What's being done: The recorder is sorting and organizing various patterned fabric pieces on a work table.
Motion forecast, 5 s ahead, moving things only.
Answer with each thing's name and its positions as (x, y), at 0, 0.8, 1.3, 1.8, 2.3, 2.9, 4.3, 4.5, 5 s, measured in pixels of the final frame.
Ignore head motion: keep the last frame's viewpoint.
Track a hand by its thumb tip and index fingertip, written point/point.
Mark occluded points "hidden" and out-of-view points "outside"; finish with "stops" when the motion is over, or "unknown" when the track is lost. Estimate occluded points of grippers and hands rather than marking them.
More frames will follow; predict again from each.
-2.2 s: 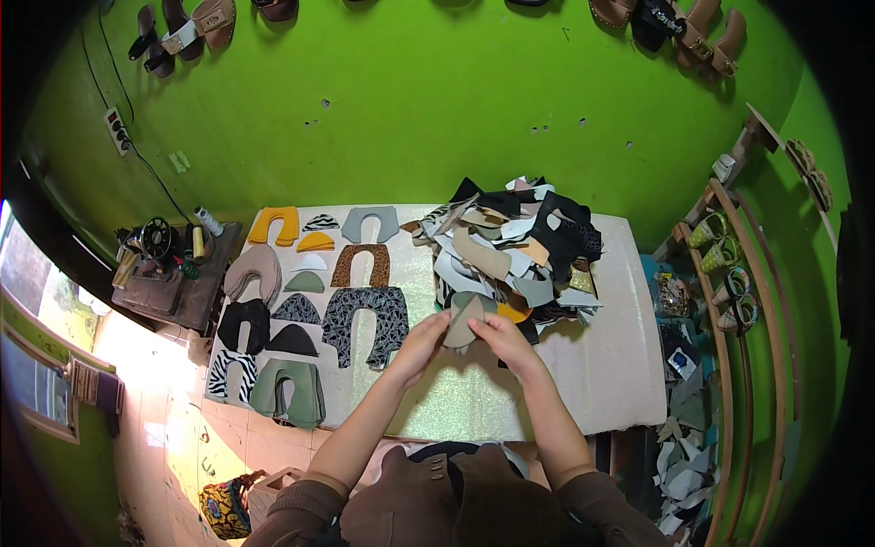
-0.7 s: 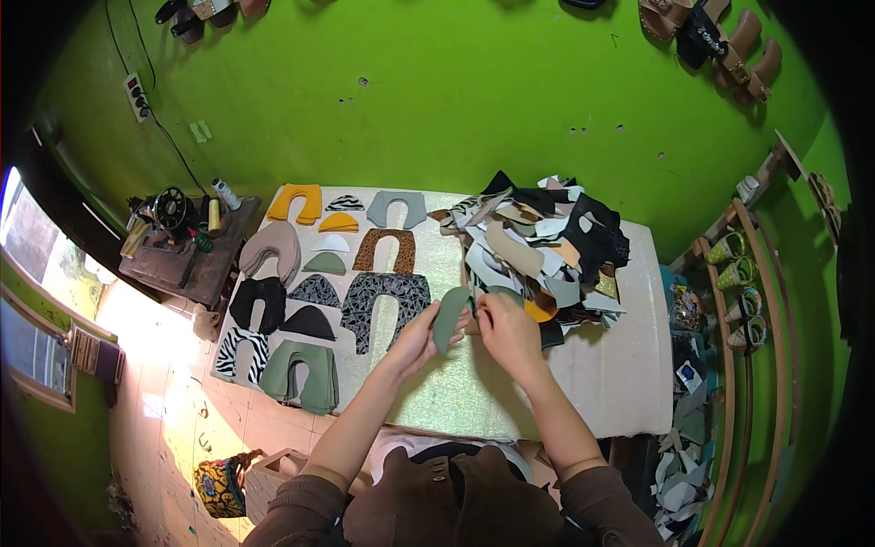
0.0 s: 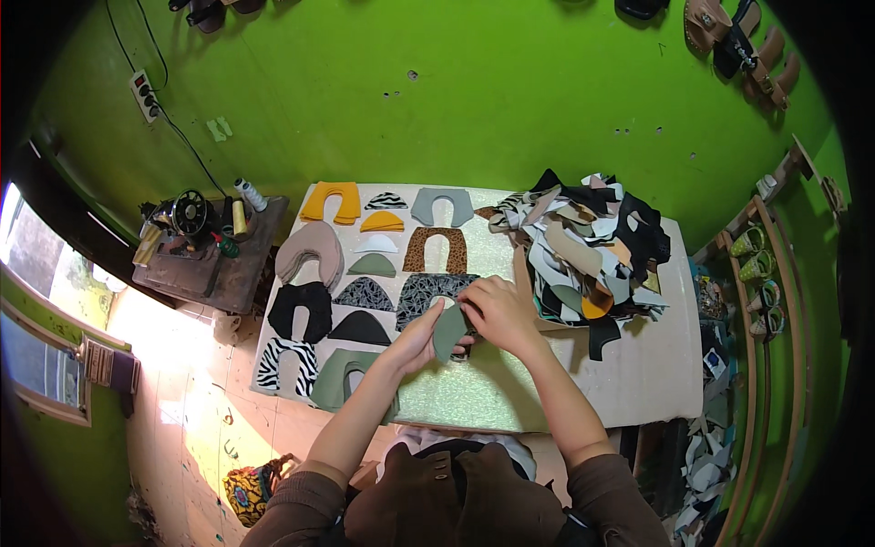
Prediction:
olive green half-moon fabric piece: (448, 331) (366, 323) (375, 269) stops
left hand: (438, 299)/(466, 314) (368, 322)/(383, 317) (361, 281)/(365, 277) (359, 278)/(362, 260) (368, 284)/(373, 258) (367, 283)/(368, 268) (528, 314)/(528, 303) (523, 314)/(523, 303) (540, 310)/(538, 302)
right hand: (466, 307)/(463, 295) (385, 314)/(385, 307) (400, 278)/(403, 273) (395, 278)/(398, 259) (387, 284)/(389, 262) (401, 280)/(396, 267) (543, 313)/(546, 301) (535, 310)/(542, 302) (596, 272)/(591, 271)

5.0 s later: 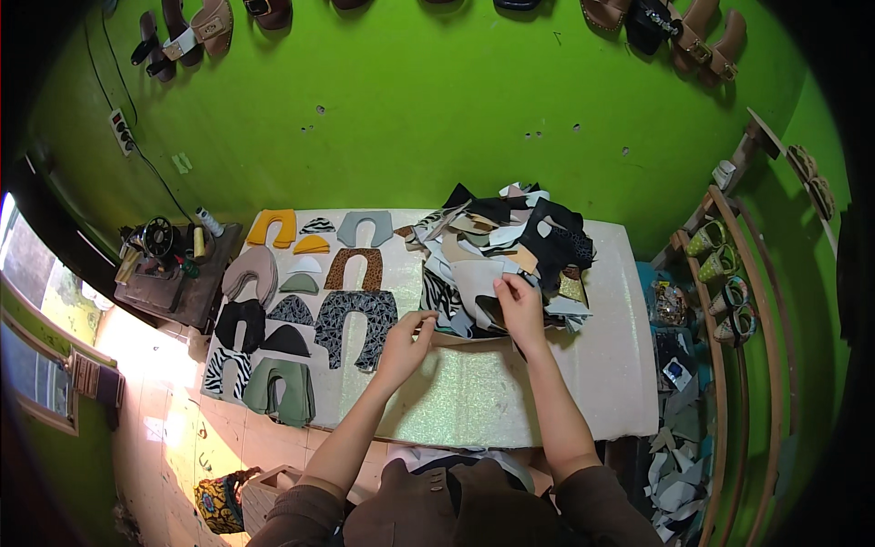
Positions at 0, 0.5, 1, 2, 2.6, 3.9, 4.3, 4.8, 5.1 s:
glossy black U-shaped piece: (479, 280) (430, 326) (434, 326) (400, 286) (350, 392) (338, 382) (339, 381) (339, 383) (342, 390)
left hand: (431, 322)/(433, 315) (425, 332)/(428, 320) (408, 329)/(412, 321) (361, 301)/(362, 291) (340, 407)/(329, 383) (361, 413)/(351, 388) (362, 414)/(352, 388) (365, 412)/(354, 387) (378, 405)/(370, 382)
right hand: (494, 282)/(493, 282) (448, 349)/(448, 325) (454, 325)/(452, 306) (461, 283)/(458, 271) (397, 389)/(402, 369) (399, 391)/(408, 377) (400, 387)/(407, 372) (389, 397)/(397, 378) (429, 394)/(427, 377)

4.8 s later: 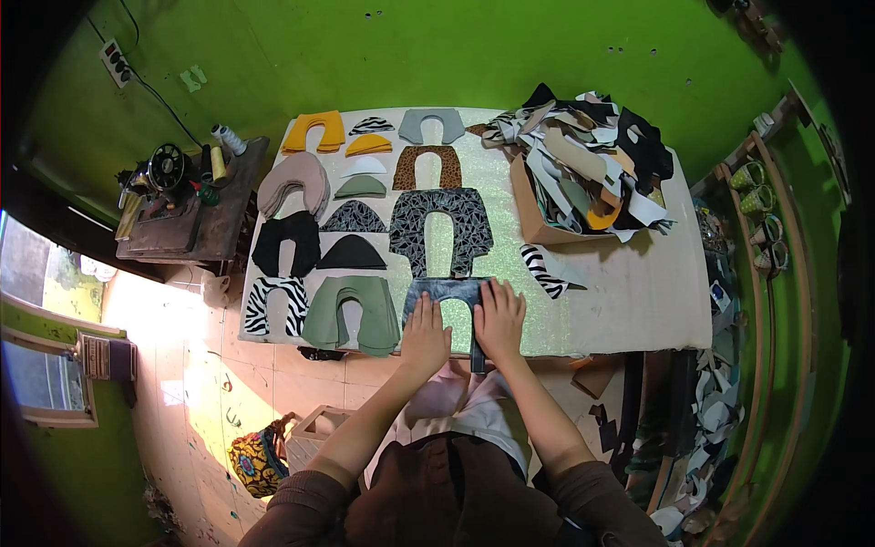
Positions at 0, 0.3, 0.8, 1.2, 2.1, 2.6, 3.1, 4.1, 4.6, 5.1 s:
zebra-print U-shaped piece: (545, 272) (545, 272) (550, 278) (549, 286) (471, 214) (462, 195) (500, 211) (521, 240) (540, 263) (552, 308)
zebra-print piece with green edge and white backing: hidden hidden hidden hidden hidden (550, 151) (512, 185) (525, 206) (541, 235) (542, 287)
left hand: (448, 329)/(432, 302) (469, 318)/(458, 293) (524, 305)/(520, 284) (522, 284)/(505, 262) (430, 206)/(436, 201) (438, 183)/(440, 178) (486, 193)/(482, 174) (513, 228)/(495, 198) (517, 239)/(523, 243) (529, 284)/(530, 284)
right hand: (479, 308)/(485, 286) (524, 302)/(523, 281) (557, 284)/(558, 272) (569, 266)/(567, 261) (521, 214)/(535, 192) (572, 166)/(564, 163) (532, 193)/(524, 189) (559, 193)/(556, 214) (568, 233)/(576, 231) (559, 293)/(557, 292)

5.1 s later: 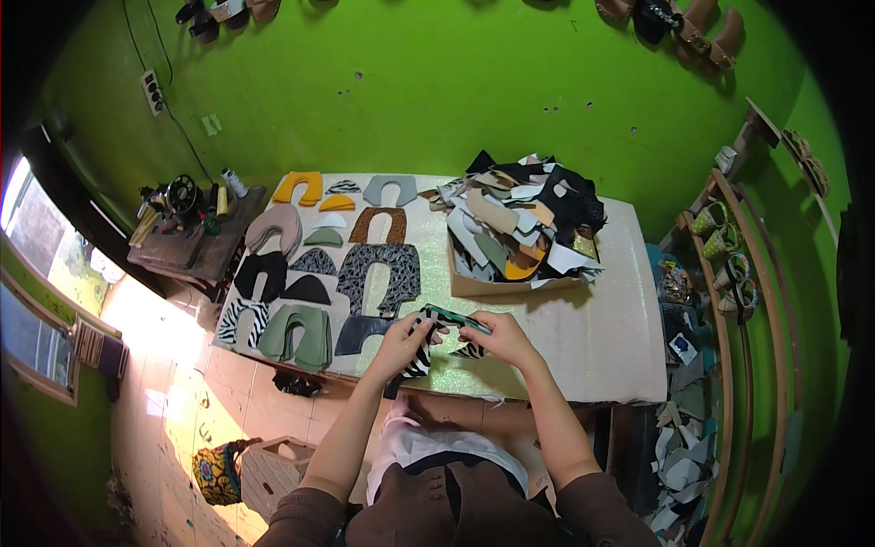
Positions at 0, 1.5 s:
zebra-print U-shaped piece: (440, 338) (266, 333)
zebra-print piece with green edge and white backing: (448, 325) (267, 324)
left hand: (432, 319)/(439, 322) (246, 320)/(254, 319)
right hand: (465, 332)/(467, 332) (286, 327)/(289, 324)

